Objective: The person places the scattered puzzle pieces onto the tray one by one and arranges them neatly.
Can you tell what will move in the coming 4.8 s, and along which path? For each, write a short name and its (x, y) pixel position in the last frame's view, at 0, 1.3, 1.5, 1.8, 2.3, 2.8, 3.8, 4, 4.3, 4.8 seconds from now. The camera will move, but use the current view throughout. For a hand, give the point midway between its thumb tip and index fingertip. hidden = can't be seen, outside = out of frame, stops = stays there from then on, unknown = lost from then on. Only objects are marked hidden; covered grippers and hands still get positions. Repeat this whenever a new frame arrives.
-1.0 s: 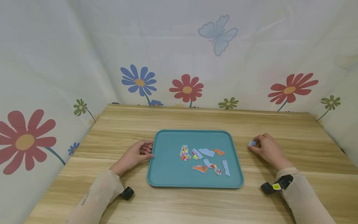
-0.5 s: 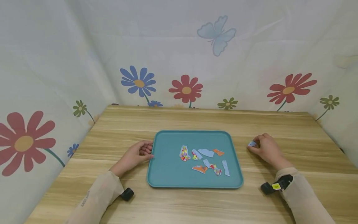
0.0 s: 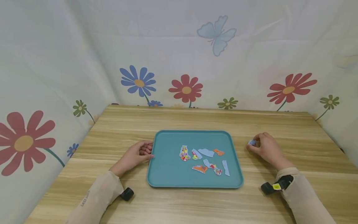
light blue puzzle piece: (252, 142) (239, 142) (237, 142) (231, 144) (221, 152) (211, 163) (201, 177) (199, 178) stops
right hand: (246, 143) (234, 141) (231, 142) (227, 144) (216, 152) (207, 162) (196, 174) (193, 175) stops

